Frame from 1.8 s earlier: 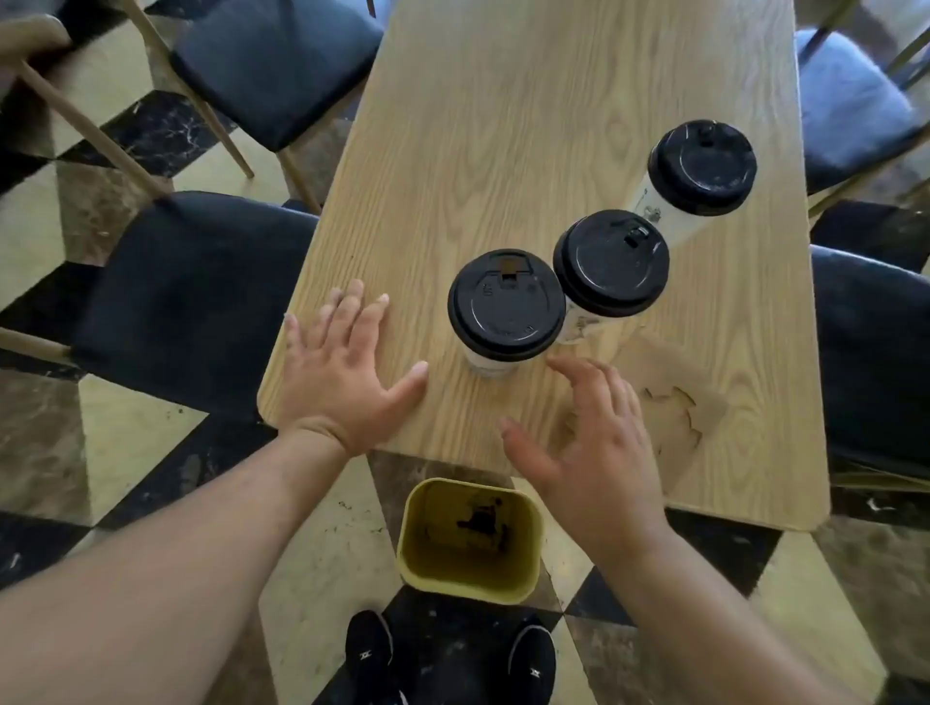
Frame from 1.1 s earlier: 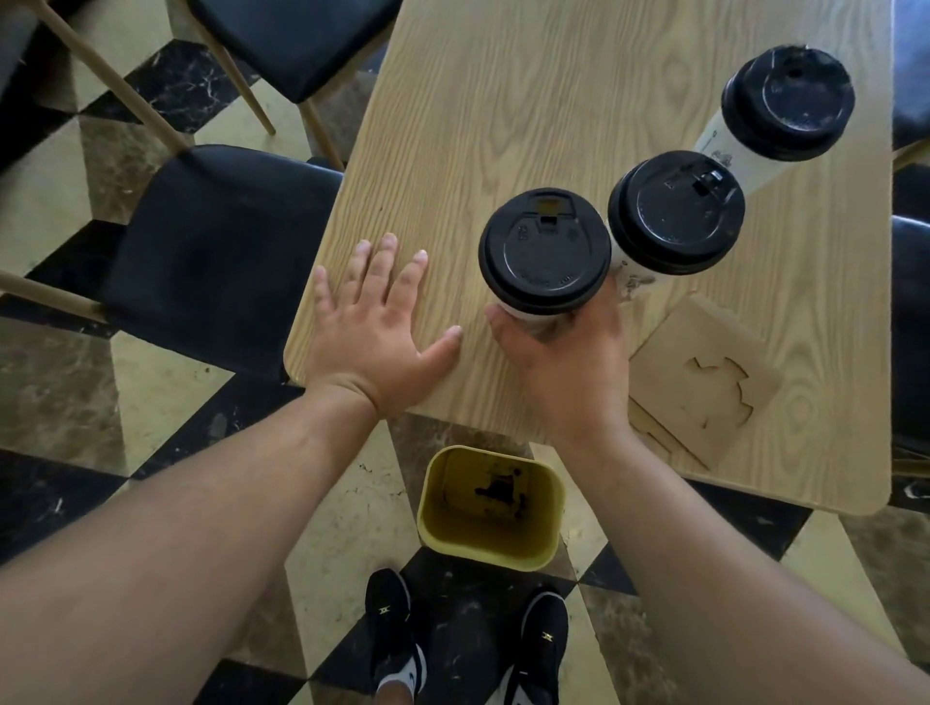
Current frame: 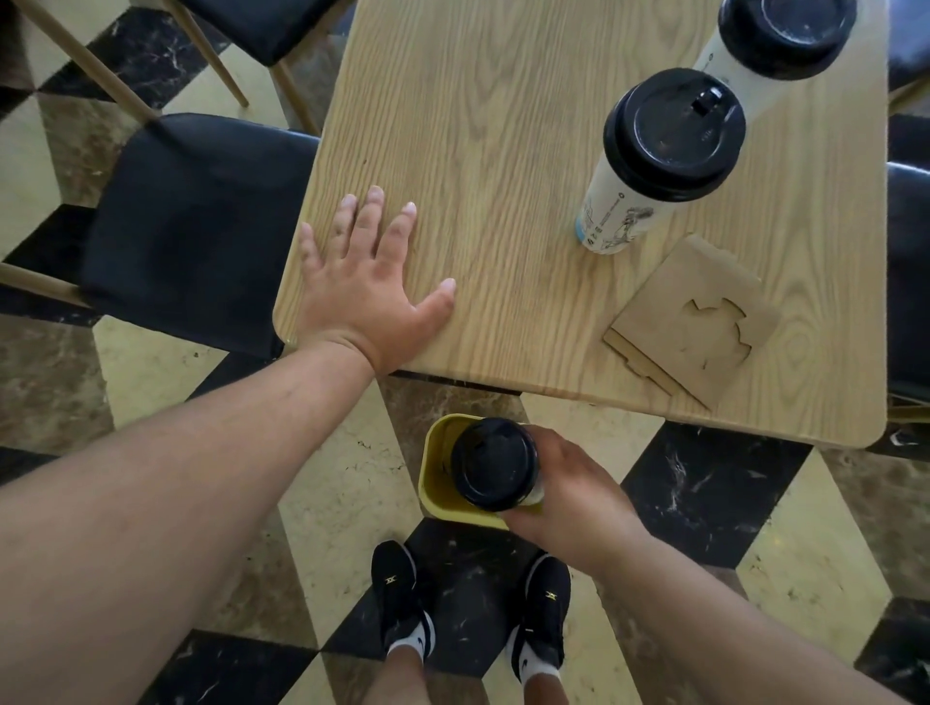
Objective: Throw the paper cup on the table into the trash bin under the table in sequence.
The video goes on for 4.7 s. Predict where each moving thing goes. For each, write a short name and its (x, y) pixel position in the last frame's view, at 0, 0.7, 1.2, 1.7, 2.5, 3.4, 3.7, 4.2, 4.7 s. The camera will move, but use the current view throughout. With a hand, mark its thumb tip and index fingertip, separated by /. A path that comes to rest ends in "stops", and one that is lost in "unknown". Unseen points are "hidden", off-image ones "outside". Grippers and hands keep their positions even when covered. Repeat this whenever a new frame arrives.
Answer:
white paper cup with black lid: (500, 465) (539, 437) stops
white paper cup with black lid: (654, 164) (654, 164) (654, 164) (639, 180) (477, 454) (489, 444) stops
white paper cup with black lid: (763, 51) (763, 51) (763, 51) (763, 51) (763, 51) (763, 51) (763, 51) (763, 51) (629, 137)
right hand: (500, 510)/(513, 428) (485, 466)/(501, 417) (603, 247)/(700, 199) (582, 214)/(667, 153) (469, 517)/(481, 402) (454, 454)/(464, 410) (522, 282)/(570, 221) (679, 114)/(775, 96) (567, 194)/(644, 132)

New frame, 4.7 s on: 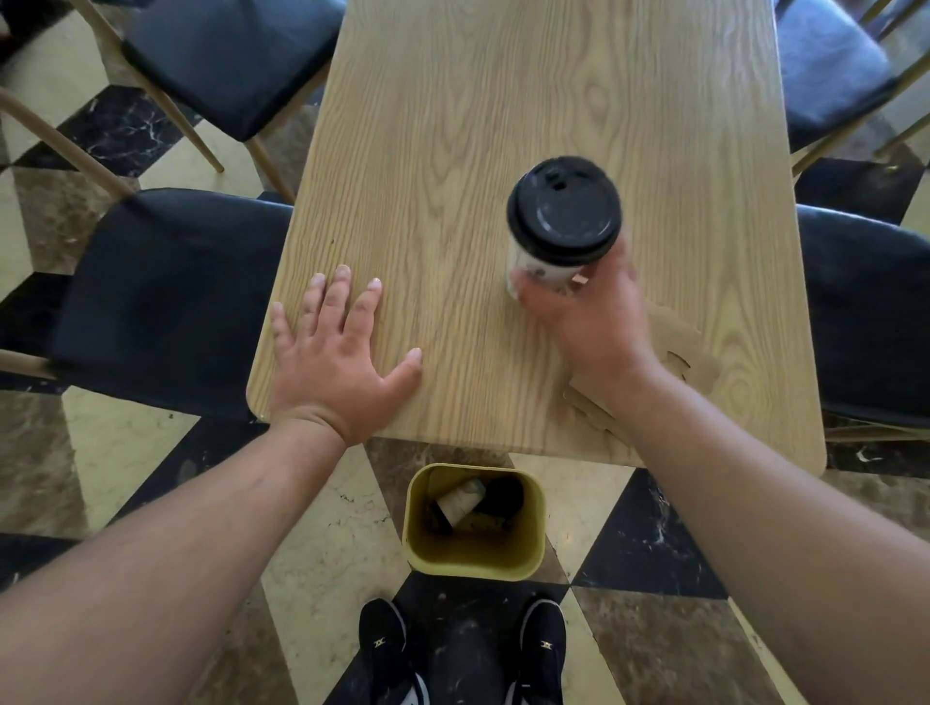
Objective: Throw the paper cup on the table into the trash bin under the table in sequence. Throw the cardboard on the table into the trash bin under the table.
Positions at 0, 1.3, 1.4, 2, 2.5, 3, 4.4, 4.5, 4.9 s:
white paper cup with black lid: (559, 230) (480, 542) (486, 539) (439, 499) stops
flat brown cardboard piece: (666, 366) (666, 366) (666, 366) (666, 366) (666, 366) (605, 367) (419, 561) (433, 562) (459, 555)
right hand: (514, 272)/(577, 216) (485, 581)/(485, 497) (490, 581)/(491, 497) (434, 464)/(439, 442) (544, 319)/(584, 268) (498, 393)/(536, 331) (451, 587)/(425, 550) (465, 580)/(445, 558) (481, 560)/(483, 505)

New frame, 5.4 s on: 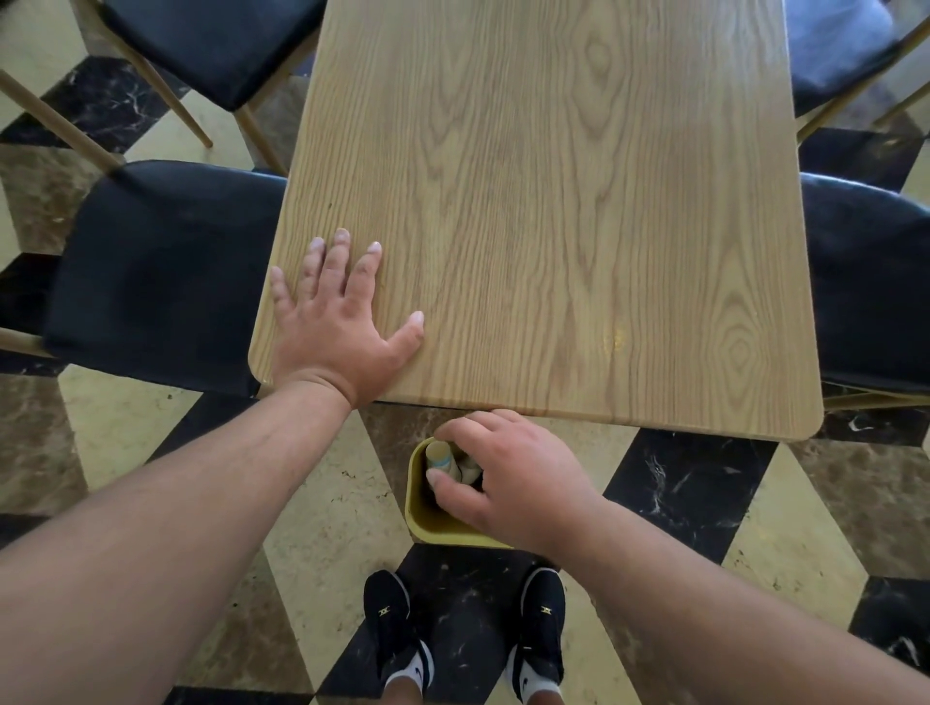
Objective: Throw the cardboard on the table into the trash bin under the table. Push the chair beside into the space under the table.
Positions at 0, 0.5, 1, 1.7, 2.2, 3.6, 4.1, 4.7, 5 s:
left hand: (412, 308)/(366, 242) (414, 310)/(365, 239) (60, 376)/(27, 214) outside outside outside outside outside outside
right hand: (429, 469)/(437, 431) (459, 357)/(502, 260) (229, 394)/(346, 208) outside outside outside outside outside outside

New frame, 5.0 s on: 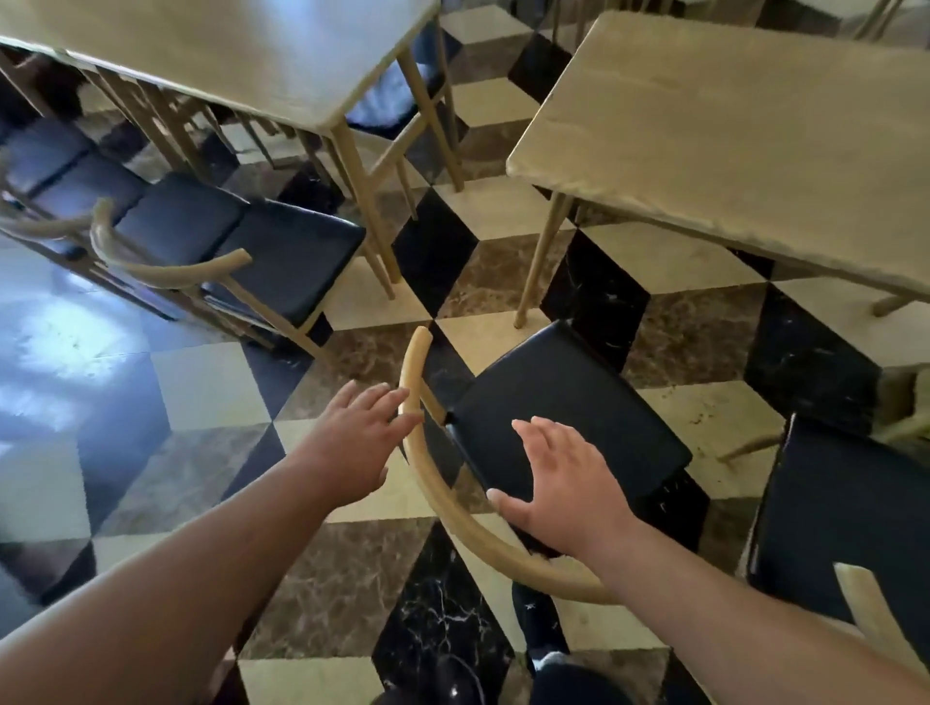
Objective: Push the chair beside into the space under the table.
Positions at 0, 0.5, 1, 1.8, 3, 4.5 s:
wooden chair with black seat: (567, 414) (554, 432) (561, 422) (606, 326) (626, 292) (671, 295)
left hand: (392, 465)/(421, 403) (400, 415)/(440, 393) (422, 413)/(442, 406) (514, 324)/(525, 315) (564, 260)/(571, 262) outside
right hand: (493, 485)/(520, 420) (463, 536)/(506, 478) (518, 538)/(523, 522) (635, 385)/(643, 373) (692, 314)/(697, 302) outside

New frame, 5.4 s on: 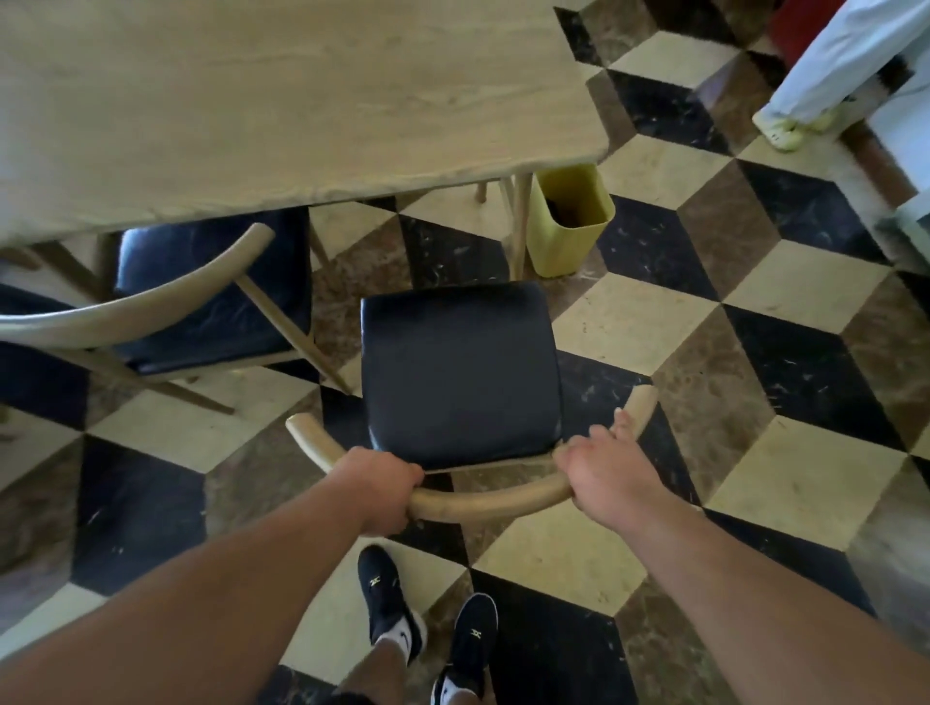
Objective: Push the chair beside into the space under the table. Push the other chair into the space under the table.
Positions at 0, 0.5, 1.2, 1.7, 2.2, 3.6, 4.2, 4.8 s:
wooden chair with black seat: (461, 375) (437, 324) (436, 298) (442, 297) (452, 290) (440, 304) (440, 304) hidden
left hand: (405, 513)/(418, 491) (367, 408)/(381, 395) (368, 299)/(381, 291) (336, 279)/(344, 254) (225, 298)/(205, 287) outside (906, 34)/outside outside
right hand: (588, 476)/(572, 474) (540, 381)/(526, 372) (521, 282)/(518, 268) (500, 280)/(500, 267) (349, 290)/(364, 275) (784, 16)/outside outside outside

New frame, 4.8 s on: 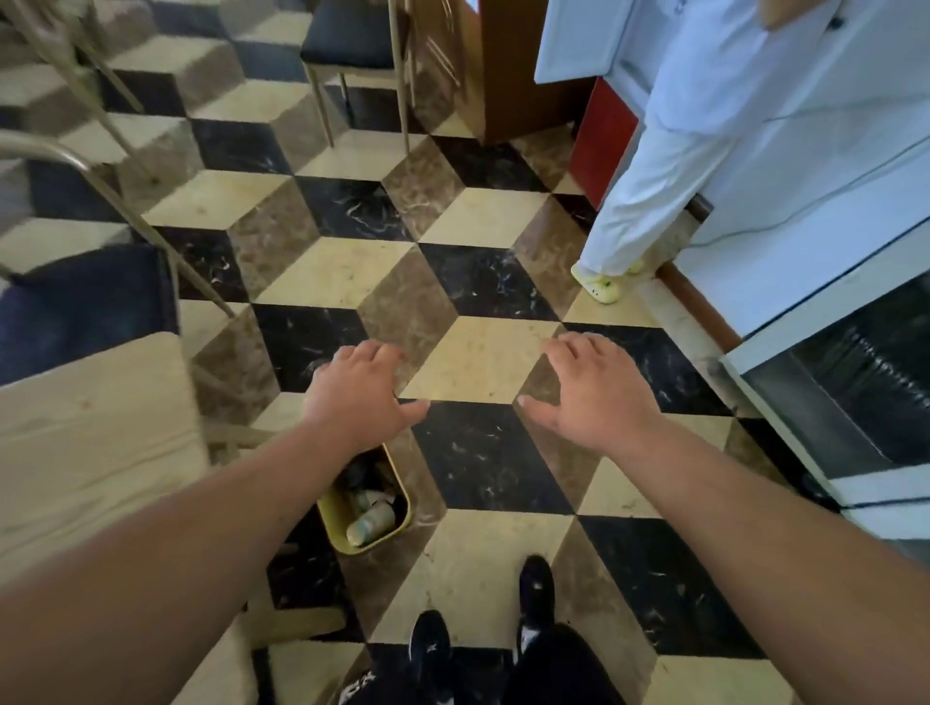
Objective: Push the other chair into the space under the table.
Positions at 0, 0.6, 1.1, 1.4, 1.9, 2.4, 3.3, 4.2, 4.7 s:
wooden chair with black seat: (84, 310) (84, 310) (84, 310) (84, 310) (84, 310) (84, 310) (84, 310) (72, 304) (77, 361)
left hand: (432, 398)/(397, 346) (398, 196)/(352, 181) (276, 126)/(227, 124) (200, 54)/(151, 57) (132, 17)/(86, 26) (37, 39)/outside outside (48, 152)/(49, 163) (49, 213)/(51, 221)
right hand: (519, 396)/(548, 342) (468, 163)/(468, 134) (332, 84)/(329, 72) (267, 19)/(262, 11) outside outside outside outside outside

